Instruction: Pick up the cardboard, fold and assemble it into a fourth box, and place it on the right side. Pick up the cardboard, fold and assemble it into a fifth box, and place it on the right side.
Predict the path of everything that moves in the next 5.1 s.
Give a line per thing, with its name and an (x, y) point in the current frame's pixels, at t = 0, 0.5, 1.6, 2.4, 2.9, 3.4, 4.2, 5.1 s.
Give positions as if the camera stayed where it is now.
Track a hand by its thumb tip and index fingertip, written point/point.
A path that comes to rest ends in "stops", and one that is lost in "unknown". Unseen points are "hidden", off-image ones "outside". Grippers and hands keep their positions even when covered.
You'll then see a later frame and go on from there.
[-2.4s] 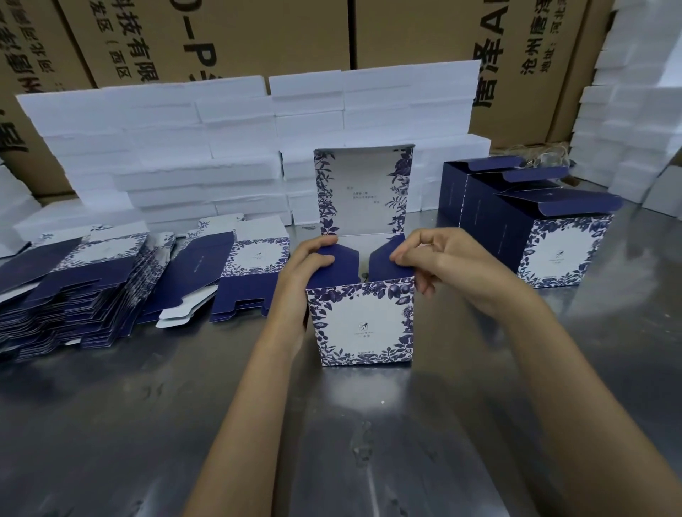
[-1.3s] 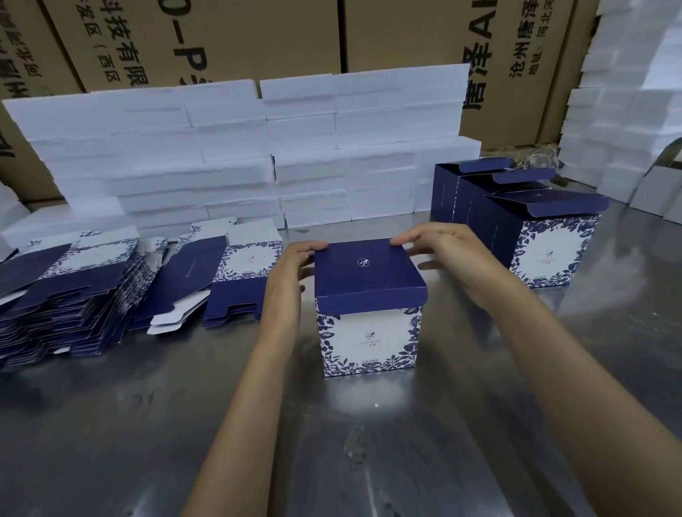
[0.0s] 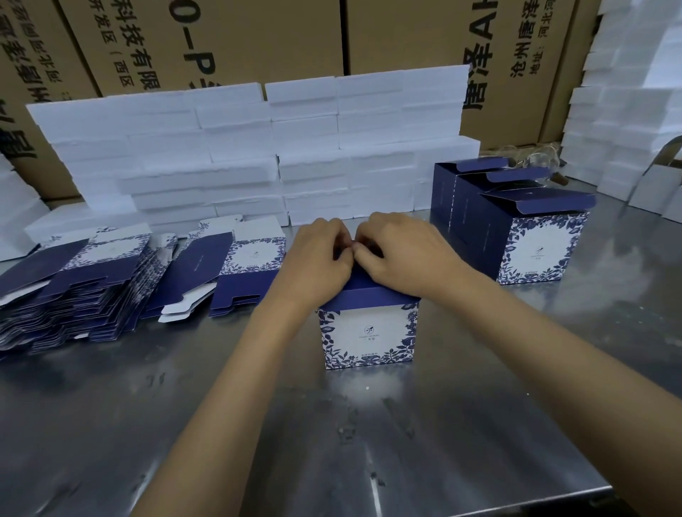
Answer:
navy floral cardboard box: (368, 304) (368, 307) (418, 213) (422, 194) stops
navy floral cardboard box: (222, 269) (222, 269) (222, 269) (222, 269) (222, 269) (227, 272) (279, 271) (294, 263)
left hand: (346, 247)/(347, 250) (360, 285)/(352, 273) (402, 221)/(406, 202) (415, 202)/(413, 174) (353, 238)/(349, 218) (232, 282)/(213, 280) (292, 270)/(282, 253) (269, 258)/(252, 243)
right hand: (356, 240)/(364, 247) (373, 284)/(371, 262) (433, 228)/(430, 189) (425, 214)/(440, 171) (365, 263)/(378, 228) (282, 288)/(277, 291) (366, 280)/(359, 276) (357, 253)/(361, 262)

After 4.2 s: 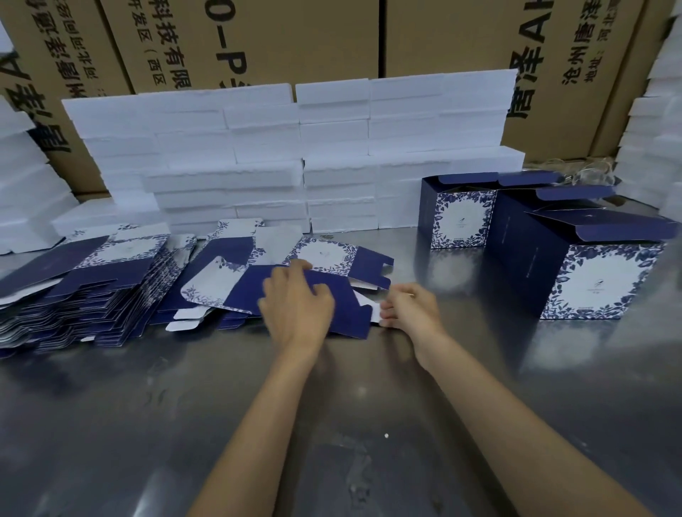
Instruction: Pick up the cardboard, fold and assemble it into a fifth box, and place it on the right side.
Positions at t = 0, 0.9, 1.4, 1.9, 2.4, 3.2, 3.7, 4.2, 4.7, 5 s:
navy floral cardboard box: (298, 282) (315, 276) (355, 262) (377, 283) (377, 286) (385, 306) (379, 284) (386, 271) (375, 278) (376, 279)
left hand: (312, 284)/(303, 264) (288, 270)/(272, 252) (327, 251)/(338, 237) (376, 282)/(313, 247) (322, 266)/(323, 273) (313, 264)/(319, 297) (317, 269)/(311, 287) (373, 299)/(367, 241) (364, 262)/(358, 257) (370, 270)/(361, 262)
right hand: (393, 299)/(385, 294) (385, 271)/(389, 281) (402, 257)/(375, 267) (467, 243)/(426, 259) (424, 297)/(414, 292) (444, 270)/(427, 272) (444, 273)/(425, 279) (427, 289)/(413, 253) (391, 290)/(406, 276) (401, 285)/(416, 294)

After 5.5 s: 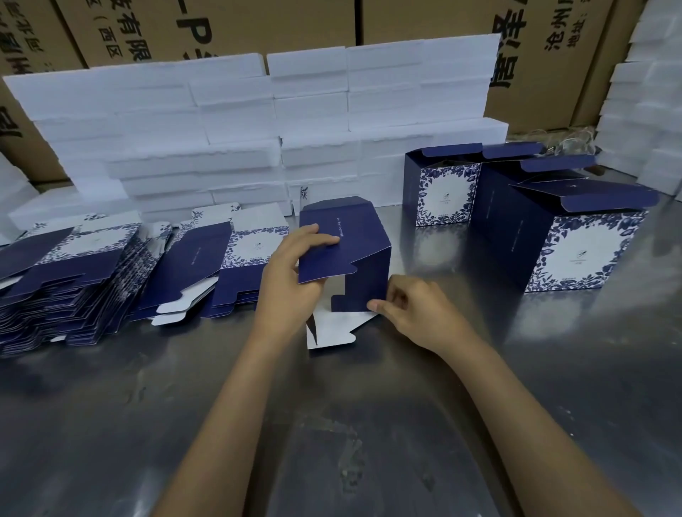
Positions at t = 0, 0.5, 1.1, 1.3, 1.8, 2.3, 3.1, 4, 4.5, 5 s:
navy floral cardboard box: (346, 267) (348, 267) (349, 269) (360, 270) (366, 272) (367, 271) (335, 242) (368, 264) stops
left hand: (323, 272)/(335, 241) (311, 281)/(332, 241) (312, 281)/(336, 243) (329, 281)/(349, 243) (357, 265)/(358, 241) (354, 261)/(355, 244) (289, 277)/(284, 245) (329, 239)/(332, 248) (358, 263)/(362, 253) (346, 263)/(357, 253)
right hand: (370, 301)/(394, 308) (377, 287)/(399, 300) (385, 264)/(404, 285) (394, 253)/(394, 229) (376, 267)/(376, 248) (374, 262)/(374, 242) (391, 282)/(394, 246) (384, 268)/(380, 238) (378, 264)/(378, 246) (389, 263)/(384, 240)

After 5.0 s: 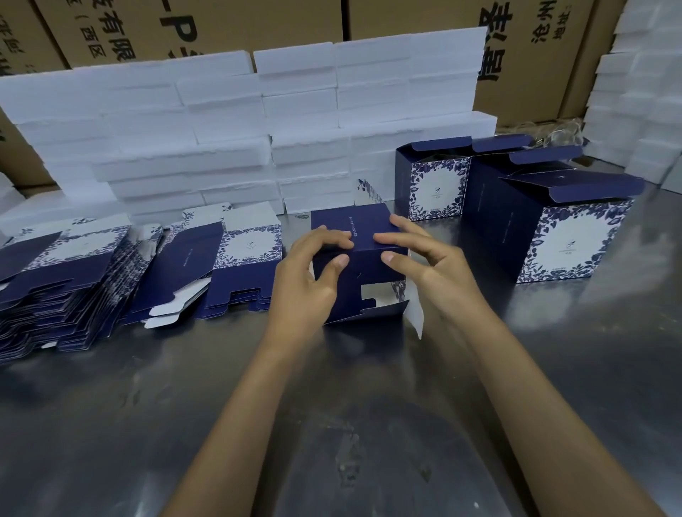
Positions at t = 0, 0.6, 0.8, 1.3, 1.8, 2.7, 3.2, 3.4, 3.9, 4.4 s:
navy floral cardboard box: (360, 261) (354, 258) (363, 260) (360, 260) (366, 257) (362, 271) (364, 281) (364, 283) (364, 290) (361, 294)
left hand: (340, 260)/(351, 249) (363, 290)/(356, 273) (356, 286)/(354, 233) (350, 295)/(338, 232) (366, 252)/(328, 216) (317, 227)/(327, 220) (318, 246)/(326, 229) (315, 240)/(321, 233) (314, 239)/(321, 238) (318, 246)/(323, 243)
right hand: (383, 258)/(377, 236) (385, 301)/(375, 255) (371, 290)/(378, 253) (374, 271)/(379, 258) (377, 266)/(383, 256) (399, 230)/(397, 214) (375, 266)/(386, 216) (375, 265)/(384, 212) (396, 248)/(380, 224) (392, 254)/(396, 250)

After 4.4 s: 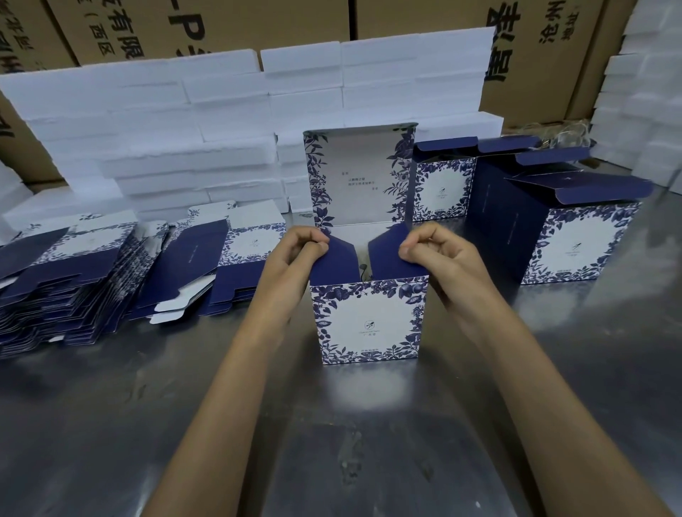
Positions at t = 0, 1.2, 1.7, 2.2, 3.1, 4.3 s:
navy floral cardboard box: (368, 293) (387, 317) (384, 318) (399, 356) (412, 319) (483, 195)
left hand: (326, 245)/(331, 242) (347, 250)/(351, 239) (358, 230)/(367, 239) (369, 266)/(368, 266) (385, 288)/(389, 255) (451, 197)/(452, 178)
right hand: (399, 254)/(403, 250) (412, 253)/(410, 248) (376, 233)/(377, 243) (377, 231)/(390, 240) (416, 283)/(410, 251) (473, 227)/(481, 170)

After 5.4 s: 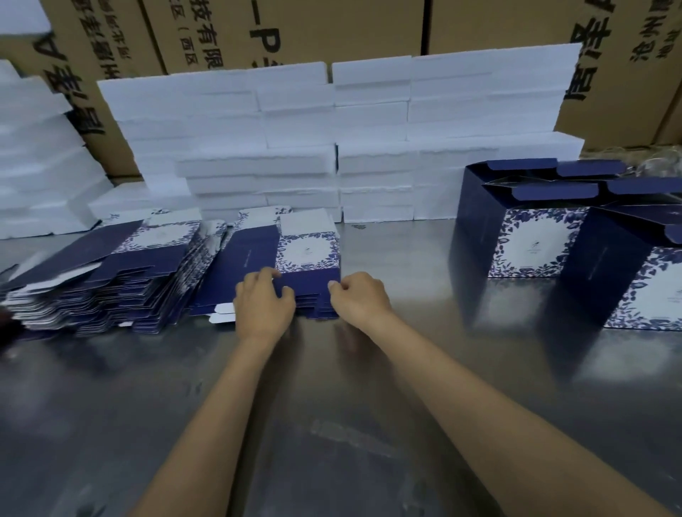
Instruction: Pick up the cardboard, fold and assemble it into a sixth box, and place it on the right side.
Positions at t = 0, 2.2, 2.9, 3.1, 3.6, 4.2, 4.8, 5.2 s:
navy floral cardboard box: (275, 264) (384, 262) (412, 287) (400, 304) (403, 272) (406, 276) (406, 284) (389, 286)
left hand: (282, 287)/(276, 274) (388, 286)/(314, 223) (356, 268)/(357, 263) (340, 255)/(344, 256) (335, 249)/(343, 259) (381, 292)/(374, 235) (399, 285)/(395, 257) (353, 296)/(385, 257)
right hand: (335, 283)/(345, 303) (479, 261)/(461, 275) (472, 283)/(460, 273) (462, 282)/(447, 284) (475, 274)/(460, 272) (461, 272)/(441, 256) (427, 283)/(444, 279) (411, 331)/(441, 344)

